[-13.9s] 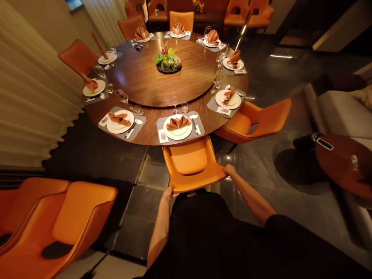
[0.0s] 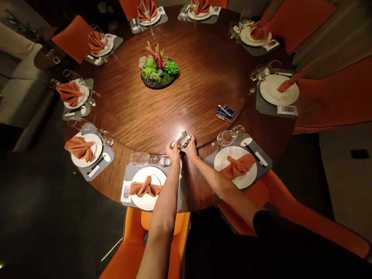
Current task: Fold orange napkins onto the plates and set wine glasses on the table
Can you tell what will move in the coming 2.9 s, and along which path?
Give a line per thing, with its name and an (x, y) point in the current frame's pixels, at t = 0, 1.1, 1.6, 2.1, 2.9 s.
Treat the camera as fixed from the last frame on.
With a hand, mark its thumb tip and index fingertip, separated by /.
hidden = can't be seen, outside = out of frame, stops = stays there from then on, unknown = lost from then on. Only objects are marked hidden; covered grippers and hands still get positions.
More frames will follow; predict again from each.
right hand: (180, 147)/(190, 133) (188, 138)/(186, 137) (185, 138)/(183, 134) (185, 142)/(180, 138) (187, 134)/(187, 133)

